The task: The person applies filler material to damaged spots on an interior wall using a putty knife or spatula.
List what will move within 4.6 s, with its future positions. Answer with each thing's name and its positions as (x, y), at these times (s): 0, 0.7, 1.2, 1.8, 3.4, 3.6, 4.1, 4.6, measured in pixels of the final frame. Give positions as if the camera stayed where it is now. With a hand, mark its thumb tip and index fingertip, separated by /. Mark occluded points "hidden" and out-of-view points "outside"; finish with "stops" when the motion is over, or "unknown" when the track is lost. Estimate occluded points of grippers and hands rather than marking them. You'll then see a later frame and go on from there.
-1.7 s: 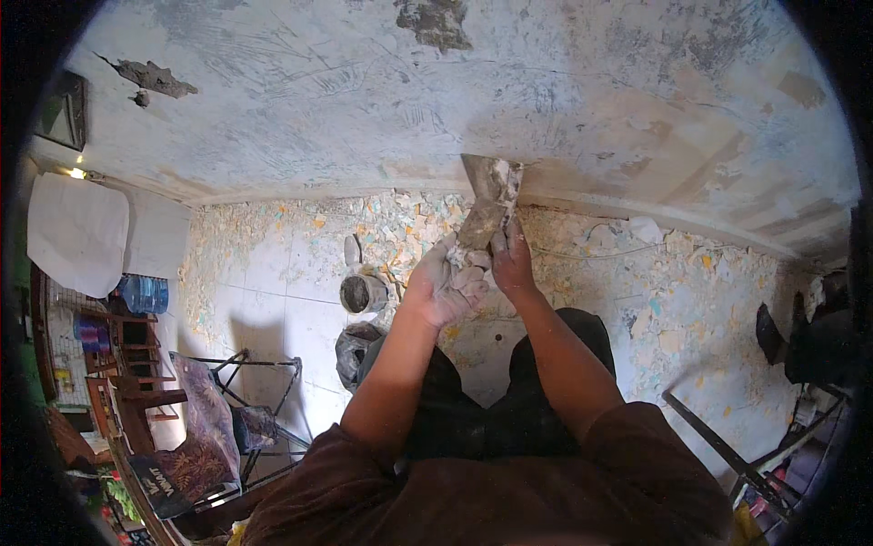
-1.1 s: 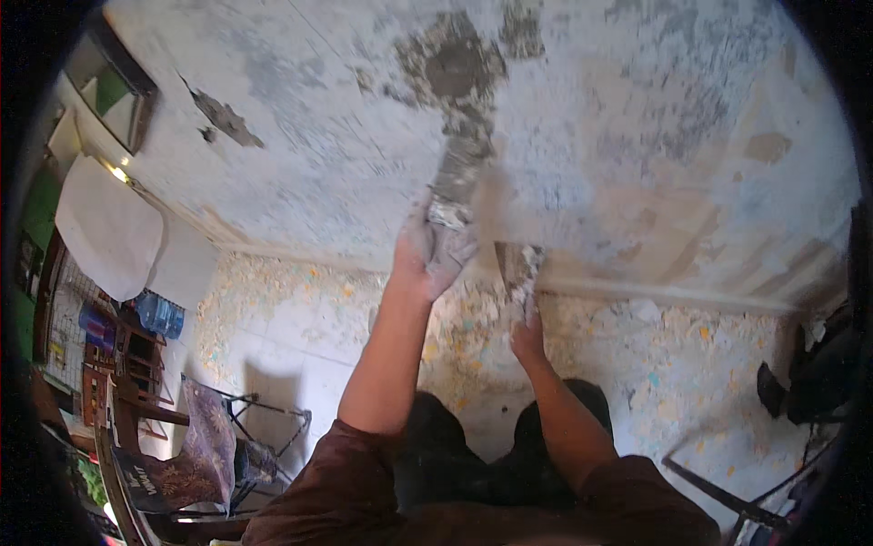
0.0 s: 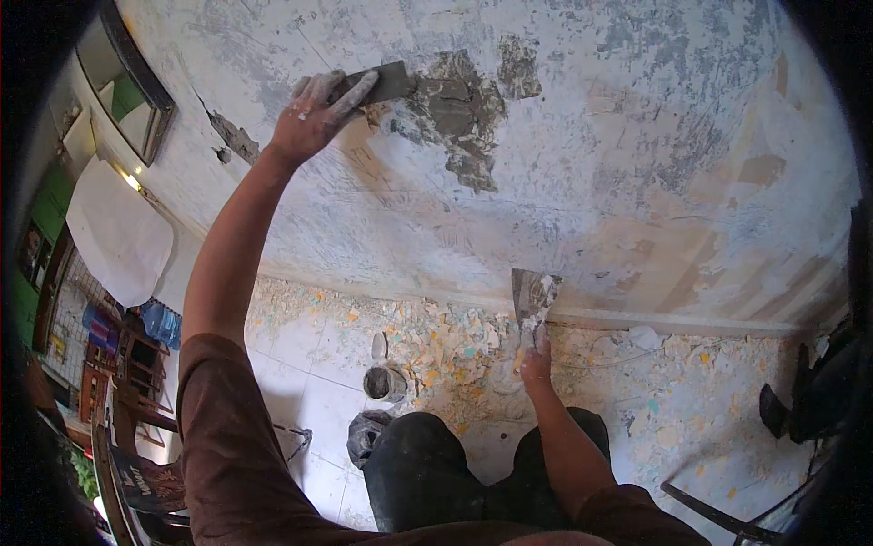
narrow rectangular putty knife: (371, 85) (433, 135) (473, 152) (433, 156) (413, 334) (422, 318) (447, 309) (402, 337)
wide triangular scraper with yellow handle: (533, 307) (521, 307) (549, 297) (538, 308) (465, 324) (449, 326) (474, 341) (495, 319)
left hand: (355, 107)/(383, 80) (452, 160)/(417, 131) (507, 165)/(461, 152) (459, 161)/(411, 163) (399, 338)/(389, 338) (407, 317)/(416, 324) (427, 333)/(441, 305) (399, 353)/(410, 341)
right hand: (514, 352)/(524, 338) (511, 348)/(520, 327) (530, 334)/(527, 320) (525, 331)/(519, 315) (467, 347)/(456, 345) (454, 342)/(447, 340) (478, 353)/(472, 353) (492, 336)/(491, 342)

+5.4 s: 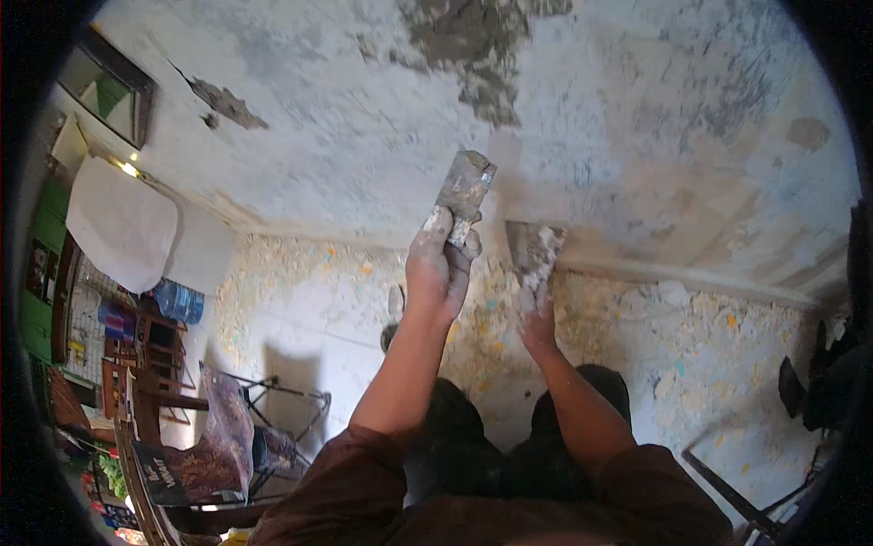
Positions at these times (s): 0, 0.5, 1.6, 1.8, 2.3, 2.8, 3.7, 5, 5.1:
narrow rectangular putty knife: (460, 199) (477, 57) (449, 96) (414, 128) (450, 161) (442, 191) outside (518, 25) (514, 11)
wide triangular scraper with yellow handle: (535, 266) (552, 258) (590, 259) (589, 258) (567, 256) (666, 319) (824, 164) hidden hidden
left hand: (442, 209)/(459, 204) (484, 90)/(468, 52) (430, 126)/(444, 94) (408, 161)/(420, 131) (431, 171)/(446, 167) (444, 195)/(454, 193) outside (542, 10)/(526, 32) outside/(515, 17)
right hand: (524, 305)/(534, 276) (545, 286)/(542, 283) (580, 290)/(578, 279) (581, 285)/(573, 290) (557, 286)/(558, 271) (656, 362)/(656, 368) unknown

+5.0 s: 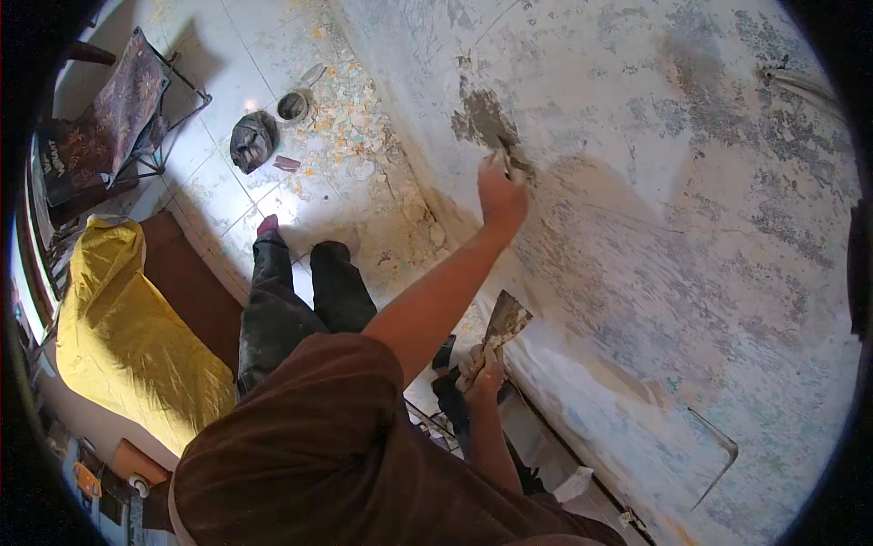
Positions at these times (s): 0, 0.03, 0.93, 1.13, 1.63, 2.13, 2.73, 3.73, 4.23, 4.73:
narrow rectangular putty knife: (506, 157) (511, 158) (520, 192) (456, 161) (490, 113) (442, 117) (456, 139) (370, 188) (298, 364) (308, 478)
wide triangular scraper with yellow handle: (499, 330) (501, 330) (506, 326) (507, 326) (511, 323) (505, 318) (506, 324) (421, 301) (337, 441) (576, 475)
left hand: (514, 172)/(504, 160) (521, 172)/(510, 156) (517, 207)/(515, 197) (458, 169)/(452, 170) (504, 129)/(493, 124) (447, 125)/(441, 124) (467, 147)/(463, 146) (338, 195)/(353, 183) (204, 319)/(289, 391) (257, 461)/(259, 460)
right hand: (488, 344)/(487, 343) (488, 344)/(487, 343) (495, 341)/(493, 341) (498, 338)/(495, 342) (499, 337)/(497, 341) (494, 331)/(491, 337) (493, 339)/(492, 340) (411, 326)/(404, 316) (352, 447)/(336, 465) (469, 486)/(489, 450)

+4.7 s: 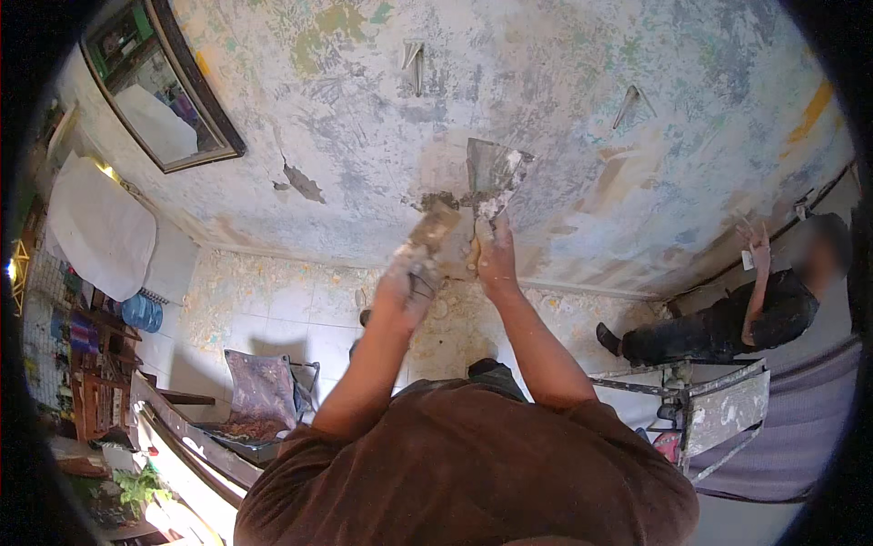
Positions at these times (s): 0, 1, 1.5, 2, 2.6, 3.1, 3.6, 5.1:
narrow rectangular putty knife: (428, 239) (432, 255) (449, 238) (448, 220) (442, 234) (452, 245) (451, 210) (475, 219)
wide triangular scraper with yellow handle: (491, 187) (585, 308) (608, 304) (611, 298) (610, 292) stops
left hand: (419, 250)/(418, 249) (425, 264)/(426, 261) (447, 238)/(448, 238) (455, 221)/(455, 222) (448, 235)/(447, 239) (452, 239)/(454, 242) (458, 217)/(461, 222) (480, 225)/(480, 228)
right hand: (481, 222)/(475, 214) (575, 319)/(578, 322) (604, 315)/(608, 320) (609, 311)/(610, 315) (612, 300)/(616, 308) (613, 300)/(618, 307) (617, 304)/(620, 308) (614, 295)/(619, 296)

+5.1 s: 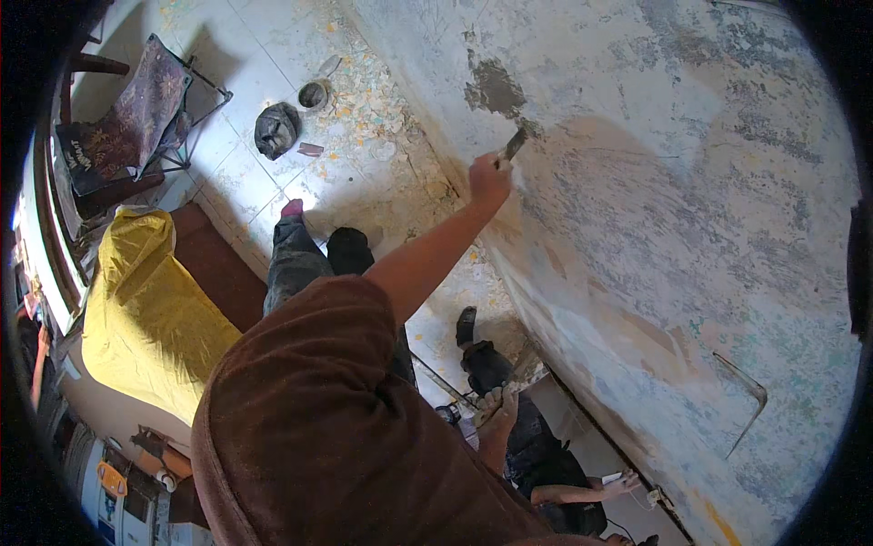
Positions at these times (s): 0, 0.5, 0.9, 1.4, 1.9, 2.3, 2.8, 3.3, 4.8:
narrow rectangular putty knife: (511, 147) (494, 115) (498, 169) (475, 109) (197, 47) (146, 218) (270, 104) (455, 143) (466, 131)
wide triangular scraper with yellow handle: (513, 385) (515, 381) (513, 377) (502, 196) (431, 152) (317, 166) (463, 298) (480, 385) (517, 367)
left hand: (508, 160)/(503, 161) (503, 133)/(494, 133) (488, 180)/(495, 178) (432, 144)/(453, 123) (181, 98)/(200, 62) (137, 235)/(153, 226) (240, 121)/(271, 109) (444, 158)/(444, 151) (475, 142)/(475, 148)
right hand: (506, 389)/(507, 396) (499, 394)/(499, 394) (504, 384)/(505, 383) (509, 232)/(492, 214) (377, 222)/(368, 199) (241, 243)/(296, 186) (426, 310)/(439, 302) (475, 391)/(461, 399) (506, 379)/(505, 382)

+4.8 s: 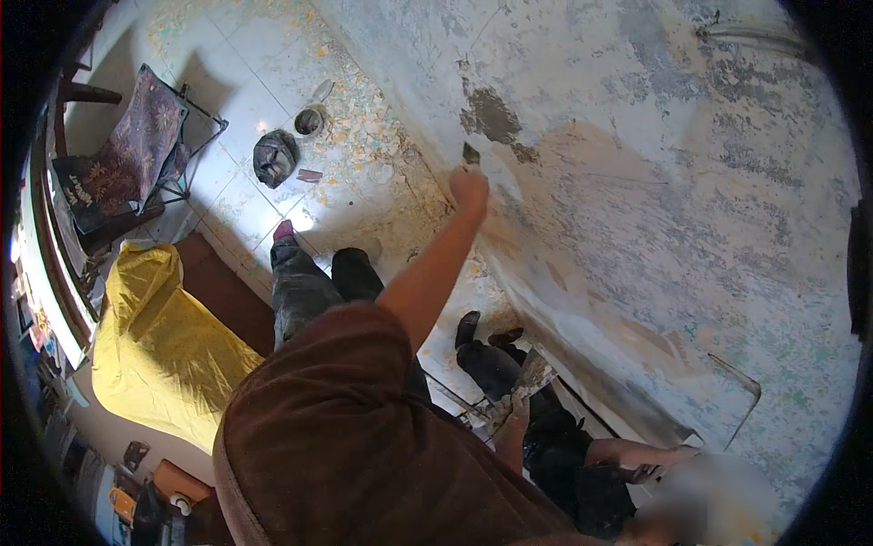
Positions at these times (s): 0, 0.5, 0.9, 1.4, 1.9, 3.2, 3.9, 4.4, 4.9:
narrow rectangular putty knife: (471, 160) (530, 184) (428, 223) (270, 256) (132, 207) (461, 133) (496, 157) (520, 160) (393, 114)
wide triangular scraper with yellow handle: (527, 381) (537, 380) (506, 317) (293, 275) (235, 174) (465, 341) (469, 335) (469, 343) (395, 174)
left hand: (480, 170)/(480, 176) (525, 195)/(522, 200) (420, 234)/(424, 237) (245, 270)/(269, 260) (126, 218)/(133, 206) (449, 143)/(452, 147) (494, 165)/(491, 174) (527, 164)/(518, 172) (367, 119)/(382, 106)
right hand: (517, 392)/(515, 395) (531, 390)/(528, 389) (507, 329)/(501, 331) (298, 288)/(302, 297) (223, 214)/(234, 220) (455, 340)/(440, 350) (451, 339)/(447, 350) (447, 352)/(444, 358) (392, 186)/(391, 187)

